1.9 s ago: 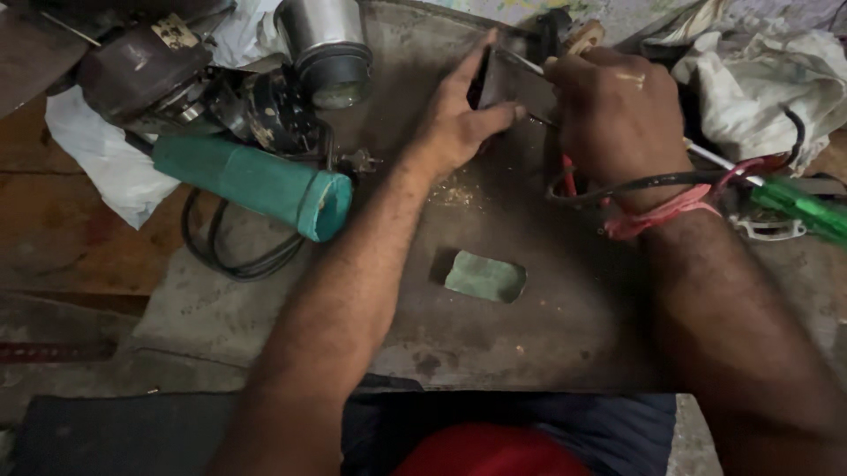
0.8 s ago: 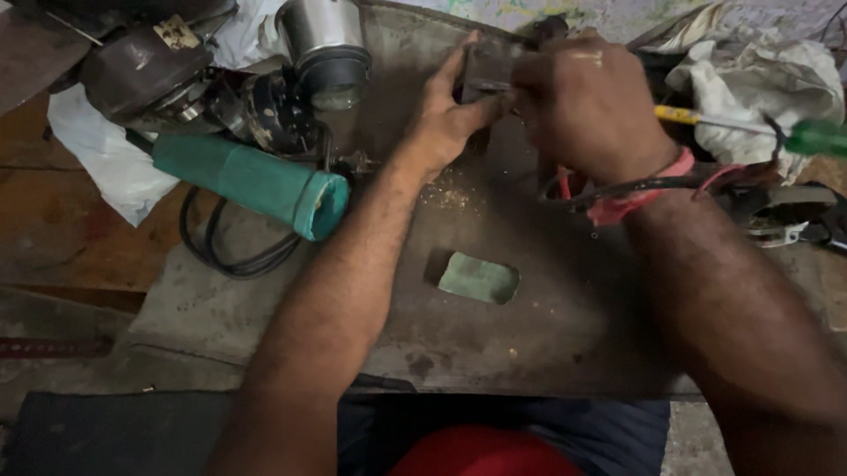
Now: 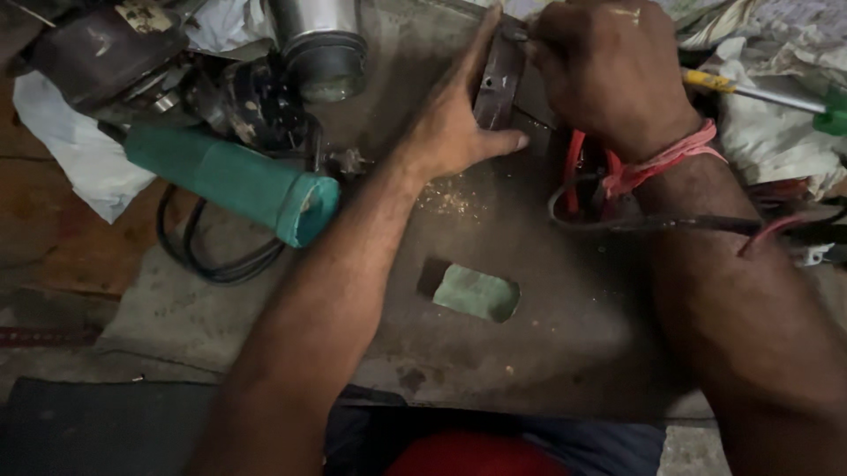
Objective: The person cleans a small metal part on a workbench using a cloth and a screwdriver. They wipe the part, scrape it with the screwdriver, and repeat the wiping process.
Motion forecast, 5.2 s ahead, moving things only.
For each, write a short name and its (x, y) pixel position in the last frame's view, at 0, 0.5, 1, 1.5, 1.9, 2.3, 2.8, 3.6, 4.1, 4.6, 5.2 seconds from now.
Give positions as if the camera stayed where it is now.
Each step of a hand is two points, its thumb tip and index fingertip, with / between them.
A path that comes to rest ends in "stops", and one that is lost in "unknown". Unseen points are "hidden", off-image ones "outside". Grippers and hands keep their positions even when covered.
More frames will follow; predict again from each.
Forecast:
round dark metal housing: (499, 79) (501, 73) (504, 76) (499, 77) (503, 76) (501, 78) (505, 83) (477, 92) (458, 91) (480, 76) (493, 87)
green-handled screwdriver: (721, 85) (717, 129) (722, 102) (709, 128) (713, 101) (711, 119) (719, 124) (726, 122) (720, 133) (720, 130) (689, 136)
black cable with red wire ends: (675, 222) (674, 211) (673, 209) (663, 208) (670, 194) (664, 196) (667, 200) (669, 216) (669, 205) (668, 201) (657, 201)
left hand: (523, 145)/(492, 3) (510, 133)/(494, 7) (512, 134)/(500, 7) (508, 134)/(495, 9) (506, 136)/(496, 8) (505, 138)/(498, 12) (509, 143)/(497, 13) (487, 66)/(477, 22) (453, 57)/(450, 10) (505, 143)/(459, 6) (503, 144)/(481, 27)
right hand: (543, 53)/(548, 46) (551, 94)/(539, 75) (572, 55)/(558, 49) (547, 77)/(540, 76) (556, 60)/(547, 56) (542, 82)/(546, 78) (548, 88)/(543, 77) (536, 59)/(576, 63) (533, 80)/(566, 68) (563, 57)/(527, 24) (538, 71)/(529, 68)

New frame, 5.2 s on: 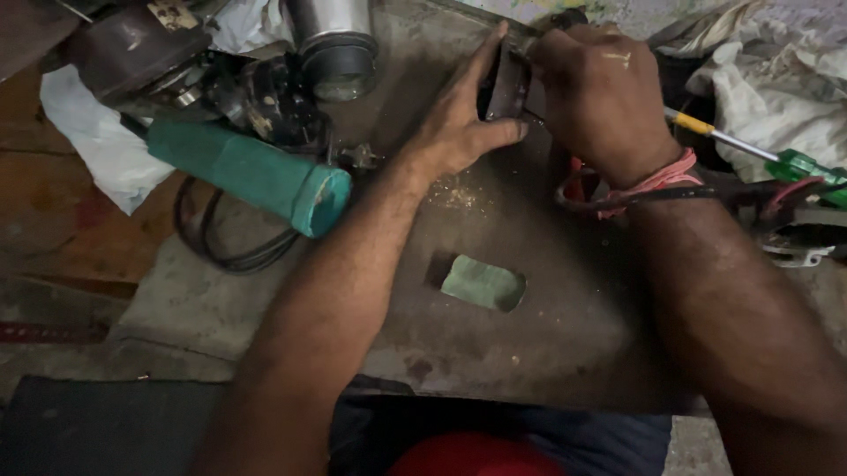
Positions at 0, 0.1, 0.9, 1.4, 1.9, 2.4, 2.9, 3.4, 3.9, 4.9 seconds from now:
green-handled screwdriver: (701, 128) (696, 126) (710, 125) (712, 138) (733, 141) (692, 107) (730, 131) (734, 142) (739, 162) (699, 129)
black cable with red wire ends: (668, 193) (668, 192) (665, 183) (677, 181) (680, 177) (663, 178) (673, 200) (673, 202) (679, 194) (672, 189)
right hand: (552, 64)/(543, 62) (553, 65)/(545, 62) (542, 70)/(540, 59) (542, 82)/(535, 72) (557, 58)/(545, 56) (540, 56)/(535, 44) (593, 51)/(577, 33) (538, 56)/(559, 58) (563, 98)/(564, 79) (544, 65)/(542, 47)

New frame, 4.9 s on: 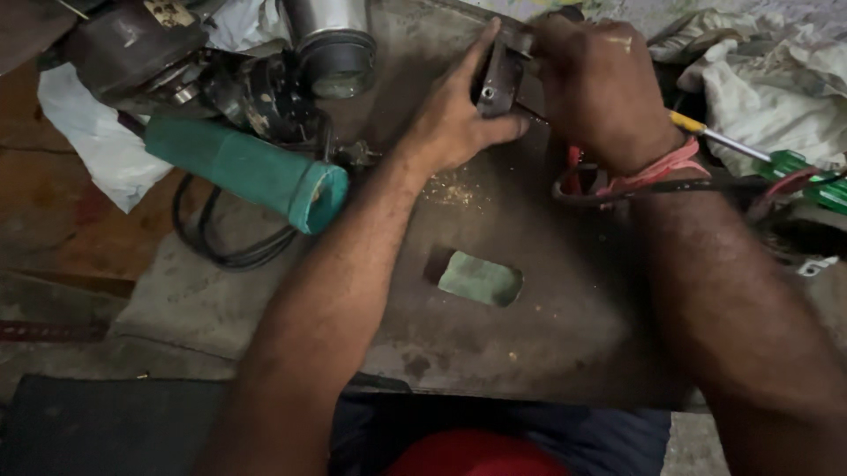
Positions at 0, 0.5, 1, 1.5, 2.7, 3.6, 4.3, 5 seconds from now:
green-handled screwdriver: (695, 127) (703, 119) (694, 133) (699, 136) (689, 141) (728, 146) (676, 126) (678, 128)
black cable with red wire ends: (668, 186) (674, 180) (669, 173) (666, 167) (669, 173) (670, 181) (666, 177) (663, 178)
right hand: (541, 63)/(539, 45) (547, 69)/(544, 64) (533, 91)/(528, 73) (534, 91)/(526, 66) (531, 94)/(530, 72) (558, 71)/(561, 49) (550, 61)/(541, 55) (540, 74)/(522, 53)

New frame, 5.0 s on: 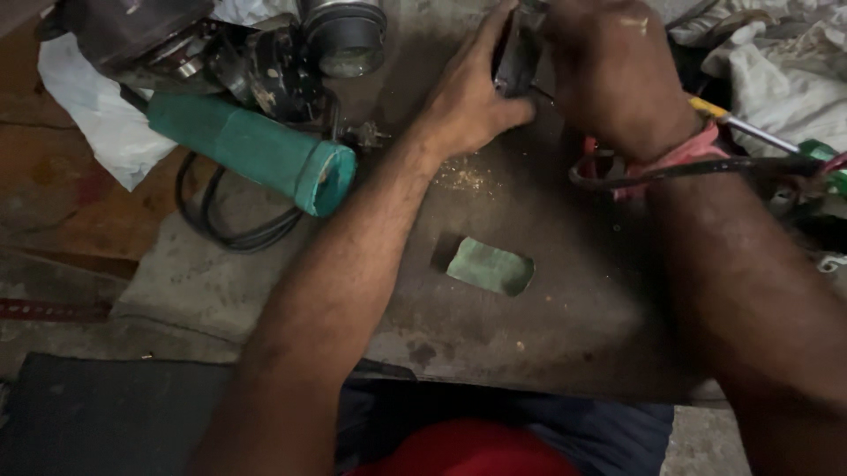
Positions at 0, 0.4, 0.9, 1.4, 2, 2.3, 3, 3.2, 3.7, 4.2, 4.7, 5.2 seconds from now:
round dark metal housing: (517, 53) (511, 43) (507, 48) (509, 51) (510, 54) (507, 35) (510, 55) (512, 58) (515, 61) (505, 49) (503, 47) (506, 55)
green-handled screwdriver: (716, 112) (716, 104) (717, 128) (730, 122) (818, 156) (786, 174) (752, 152) (752, 152) (752, 152) (752, 152) (783, 129) (826, 119)
black cable with red wire ends: (686, 169) (685, 164) (685, 161) (689, 156) (705, 167) (704, 178) (694, 197) (692, 197) (699, 200) (690, 197) (577, 29) (582, 24)
left hand: (528, 108)/outside (528, 96)/outside (536, 96)/outside (523, 107)/outside (533, 120)/outside (546, 110)/outside (539, 147)/outside (537, 151)/outside (543, 140)/outside (529, 110)/outside (518, 107)/outside (515, 112)/outside
right hand: (560, 56)/(542, 33) (542, 74)/(536, 55) (539, 93)/(538, 75) (542, 87)/(525, 66) (592, 51)/(613, 39) (584, 116)/(579, 96) (536, 107)/(534, 82) (532, 107)/(528, 86) (596, 36)/(598, 47) (549, 157)/(547, 150) (578, 46)/(584, 33) (617, 22)/(616, 1)

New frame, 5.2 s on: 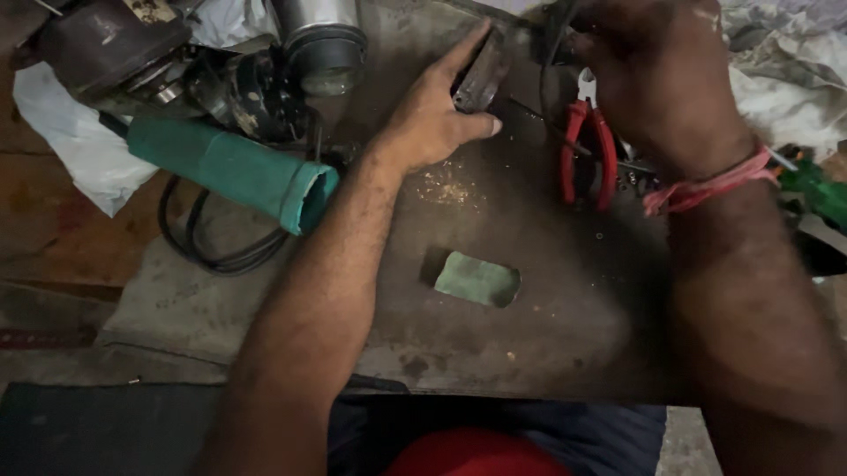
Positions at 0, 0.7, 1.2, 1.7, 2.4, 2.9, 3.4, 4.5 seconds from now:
green-handled screwdriver: (768, 151) (669, 121) (648, 131) (646, 147) (654, 127) (659, 135) (666, 136) (665, 140)
black cable with red wire ends: (551, 46) (498, 33) (468, 43) (452, 46) (484, 29) (492, 30) (483, 33) (486, 33)
left hand: (494, 128)/(484, 18) (488, 106)/(482, 50) (487, 100)/(486, 53) (478, 95)/(477, 47) (487, 107)/(476, 64) (486, 110)/(477, 59) (487, 109)/(480, 61) (484, 109)/(471, 56)
right hand: (584, 43)/(582, 25) (524, 53)/(524, 50) (498, 71)/(502, 56) (488, 80)/(490, 55) (507, 50)/(514, 45) (515, 45)/(512, 44) (506, 56)/(514, 47) (499, 58)/(510, 50)

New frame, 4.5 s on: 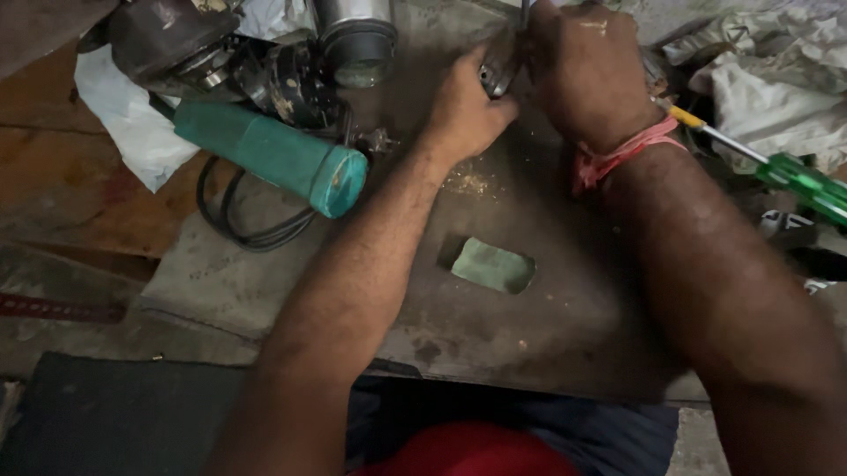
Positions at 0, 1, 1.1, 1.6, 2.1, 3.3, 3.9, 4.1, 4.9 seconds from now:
green-handled screwdriver: (693, 122) (688, 133) (678, 144) (683, 140) (673, 143) (816, 132) (705, 118) (695, 140) (706, 155)
black cable with red wire ends: (524, 19) (520, 22) (509, 26) (517, 23) (503, 20) (581, 13) stops
left hand: (506, 102)/(496, 49) (510, 88)/(504, 52) (509, 90)/(505, 49) (510, 97)/(503, 56) (500, 96)/(492, 57) (526, 77)/(488, 46) (529, 79)/(507, 63) (527, 76)/(504, 57) (528, 88)/(497, 48)
right hand: (526, 50)/(537, 43) (522, 75)/(537, 52) (522, 85)/(533, 59) (527, 67)/(541, 54) (523, 79)/(525, 57) (651, 9)/(637, 4) (545, 65)/(544, 62) (542, 77)/(539, 70) (535, 92)/(546, 84)

